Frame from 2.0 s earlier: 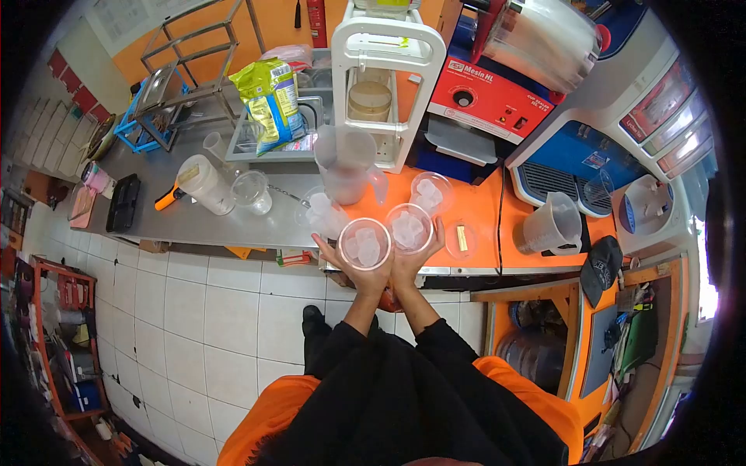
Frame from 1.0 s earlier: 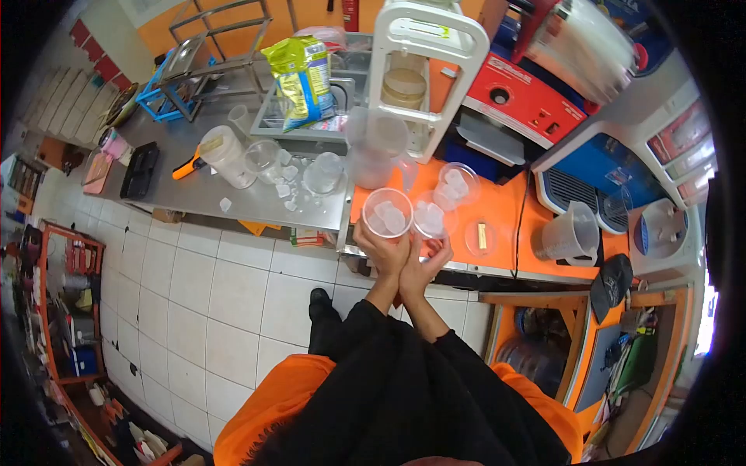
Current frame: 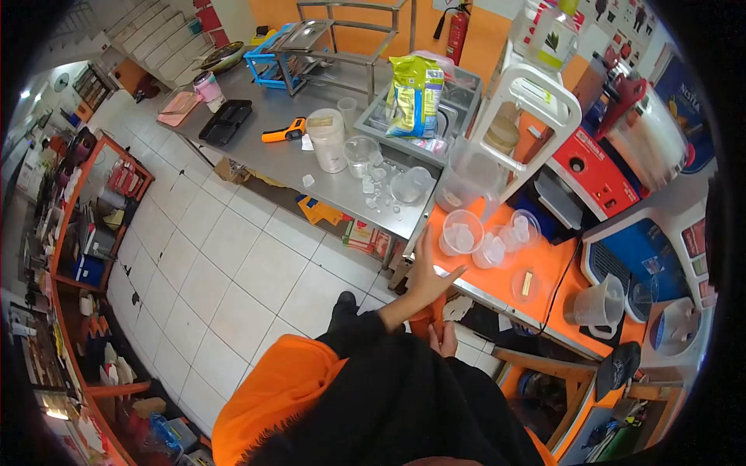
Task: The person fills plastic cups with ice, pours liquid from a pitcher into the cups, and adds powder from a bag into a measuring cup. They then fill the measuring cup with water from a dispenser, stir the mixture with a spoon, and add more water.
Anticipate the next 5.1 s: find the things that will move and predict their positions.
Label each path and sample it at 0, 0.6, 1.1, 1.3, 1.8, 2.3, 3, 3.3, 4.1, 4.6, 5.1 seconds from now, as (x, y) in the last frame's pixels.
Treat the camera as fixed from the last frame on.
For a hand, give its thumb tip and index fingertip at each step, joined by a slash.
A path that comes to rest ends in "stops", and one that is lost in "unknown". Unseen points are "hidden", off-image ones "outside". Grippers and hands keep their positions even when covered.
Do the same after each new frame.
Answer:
clear plastic cup with ice: (410, 185) (410, 185) (401, 178) (399, 164) (315, 196) (368, 227) (358, 231) (360, 232) (350, 229) (337, 221) (335, 221)
orange plastic packet: (428, 315) (277, 190) (275, 137) stops
left hand: (463, 265)/(431, 226) (263, 179)/(267, 177) (266, 133)/(270, 136) (267, 137)/(264, 134) (316, 213)/(326, 185) (375, 236)/(374, 217) (364, 243)/(358, 223) (366, 245)/(361, 222) (355, 241)/(349, 217) (344, 231)/(339, 210) (339, 232)/(335, 209)
right hand: (431, 327)/(438, 323) (339, 194)/(336, 164) (405, 190)/(412, 164) (396, 180)/(416, 153) (342, 197)/(357, 176) (377, 199)/(393, 189) (371, 181)/(385, 168) (372, 197)/(385, 194) (362, 185)/(375, 174) (338, 210)/(349, 201) (349, 181)/(356, 172)

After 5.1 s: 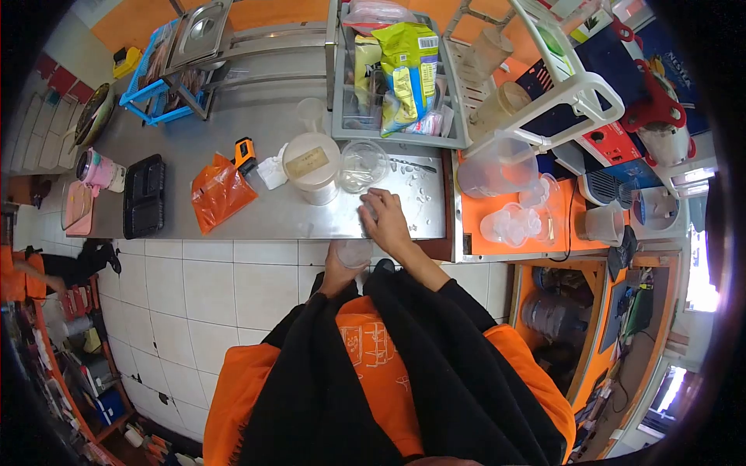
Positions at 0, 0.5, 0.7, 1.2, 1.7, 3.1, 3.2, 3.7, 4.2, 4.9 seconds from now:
clear plastic cup with ice: (353, 250) (329, 255) (332, 254) (338, 252) (353, 253) (298, 267) (336, 266) (490, 268) (505, 269) (484, 265)
clear measuring pitcher with handle: (601, 224) (601, 224) (601, 224) (601, 224) (601, 224) (601, 224) (601, 224) (599, 219) (585, 208) (585, 201)
left hand: (368, 262)/(346, 238) (349, 262)/(333, 239) (343, 262)/(330, 239) (352, 262)/(338, 238) (365, 264)/(347, 237) (309, 256)/(288, 241) (350, 258)/(310, 240) (504, 272)/(475, 252) (517, 274)/(499, 250) (498, 270)/(475, 248)
right hand: (363, 211)/(366, 196) (326, 255)/(327, 238) (297, 239)/(295, 223) (348, 248)/(348, 234) (383, 221)/(381, 208) (589, 264)/(591, 264) (614, 264)/(615, 266) (627, 223)/(619, 224) (613, 198)/(611, 210) (605, 191)/(605, 191)

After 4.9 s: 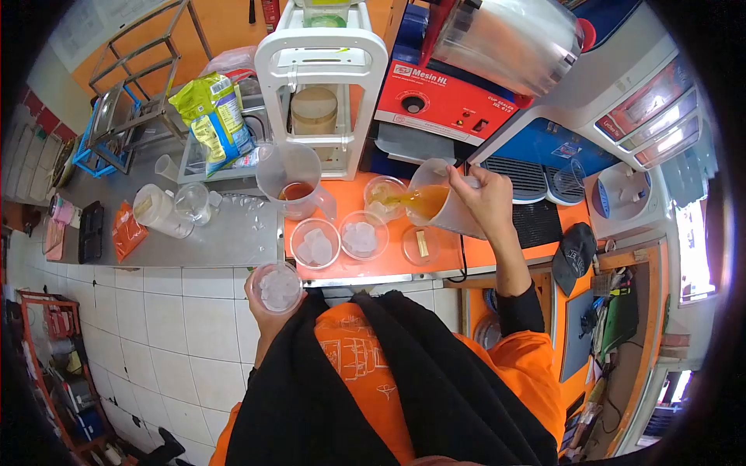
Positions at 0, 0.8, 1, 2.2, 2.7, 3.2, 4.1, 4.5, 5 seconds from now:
clear plastic cup with ice: (277, 288) (274, 283) (272, 281) (274, 280) (277, 280) (277, 279) (276, 279) (269, 273) (243, 227)
clear measuring pitcher with handle: (445, 198) (443, 199) (443, 198) (444, 206) (418, 235) (414, 236) stops
left hand: (304, 295)/(261, 269) (301, 293)/(257, 263) (300, 291)/(257, 262) (301, 292)/(260, 260) (304, 293)/(265, 258) (304, 292)/(265, 258) (302, 291)/(265, 257) (296, 284)/(258, 252) (264, 233)/(226, 216)
right hand: (450, 174)/(466, 177) (451, 172)/(467, 175) (451, 172)/(467, 176) (465, 179)/(481, 204) (428, 217)/(450, 227) (415, 222)/(439, 227) (408, 221)/(438, 227) stops

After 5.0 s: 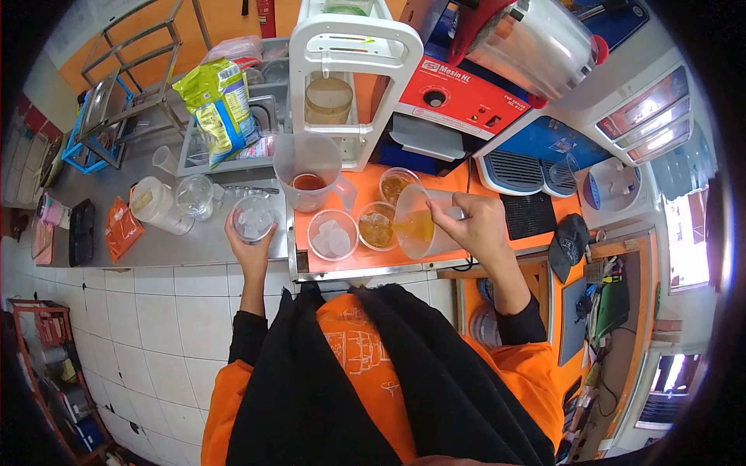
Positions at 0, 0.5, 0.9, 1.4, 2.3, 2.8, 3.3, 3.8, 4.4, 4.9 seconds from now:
clear measuring pitcher with handle: (430, 223) (429, 221) (429, 222) (430, 221) (449, 185) (451, 186) (432, 221) (427, 219) (470, 222) (517, 216)
green and blue powder bag: (218, 108) (218, 108) (218, 108) (218, 108) (218, 108) (218, 108) (218, 108) (218, 108) (218, 105) (196, 148)
left hand: (275, 226)/(234, 209) (279, 235)/(235, 215) (280, 249)/(238, 230) unknown
right hand: (431, 208)/(459, 217) (430, 208)/(458, 218) (431, 206)/(460, 219) (439, 204)/(464, 216) (449, 163)/(472, 173) (458, 162)/(475, 170) (436, 208)/(463, 217) (433, 206)/(462, 215) (525, 217)/(512, 223) (551, 225)/(541, 221)

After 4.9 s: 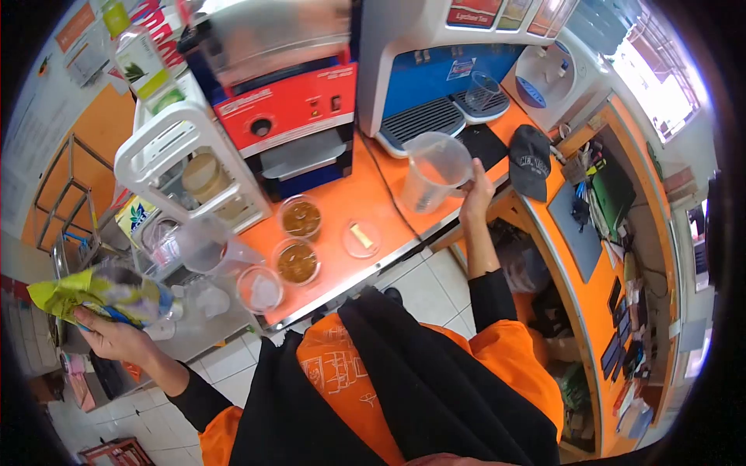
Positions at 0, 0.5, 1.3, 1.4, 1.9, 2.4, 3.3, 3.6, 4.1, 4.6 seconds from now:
green and blue powder bag: (103, 298) (415, 130) (417, 130) (418, 130) (420, 131) (418, 130) (407, 128) (371, 119) (101, 283) (129, 245)
left hand: (74, 313)/(83, 296) (401, 124)/(385, 131) (437, 116)/(442, 109) (438, 116)/(444, 109) (450, 114)/(455, 108) (454, 113)/(455, 106) (447, 106)/(435, 103) (375, 117)/(368, 130) (70, 300)/(72, 288) (120, 247)/(130, 234)
right hand: (478, 160)/(466, 162) (442, 205)/(444, 179) (416, 167)/(381, 155) (419, 165)/(384, 154) (423, 155)/(385, 147) (423, 152)/(387, 145) (402, 171)/(382, 159) (429, 196)/(430, 159) (474, 153)/(464, 158) (480, 164)/(475, 179)

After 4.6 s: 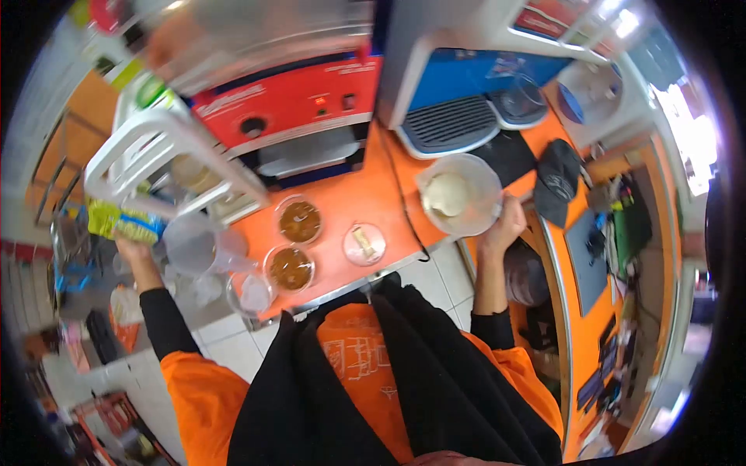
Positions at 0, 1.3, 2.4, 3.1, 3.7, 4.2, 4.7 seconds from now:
clear measuring pitcher with handle: (459, 196) (603, 129) (608, 120) (607, 120) (606, 120) (602, 121) (600, 128)
green and blue powder bag: (124, 223) (142, 206) stops
left hand: (113, 228)/(124, 214) (648, 120)/(653, 114) (605, 99)/(606, 101) (604, 101)/(603, 102) stops
right hand: (508, 192)/(498, 208) (611, 122)/(603, 129) (614, 117)/(609, 125) (615, 117)/(609, 123) (614, 117)/(608, 123) (612, 117)/(605, 119) (610, 117)/(600, 119)

